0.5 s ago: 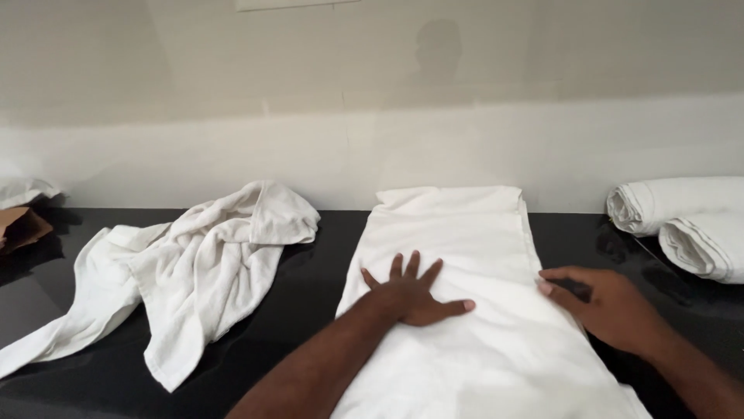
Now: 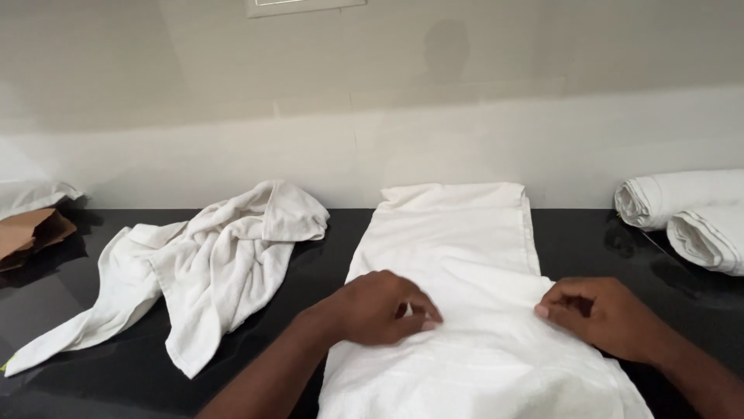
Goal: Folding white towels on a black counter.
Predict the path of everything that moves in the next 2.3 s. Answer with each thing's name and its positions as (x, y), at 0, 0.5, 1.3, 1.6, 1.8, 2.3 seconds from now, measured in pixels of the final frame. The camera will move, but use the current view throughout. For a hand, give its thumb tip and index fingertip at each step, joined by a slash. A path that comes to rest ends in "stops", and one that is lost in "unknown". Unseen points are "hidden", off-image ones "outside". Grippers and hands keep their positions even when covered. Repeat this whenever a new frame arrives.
white folded towel: (465, 305) (468, 325) (476, 299) (486, 288) (476, 261) (460, 252)
left hand: (429, 329)/(436, 325) (312, 413)/(380, 346) (455, 239)/(436, 265) (435, 211)/(426, 242) (410, 178)/(408, 210) (386, 172)/(395, 203)
right hand: (537, 313)/(543, 317) (539, 324)/(546, 319) (516, 331)/(533, 291) (490, 341)/(517, 290) (515, 267)/(525, 250) (515, 269)/(509, 236)

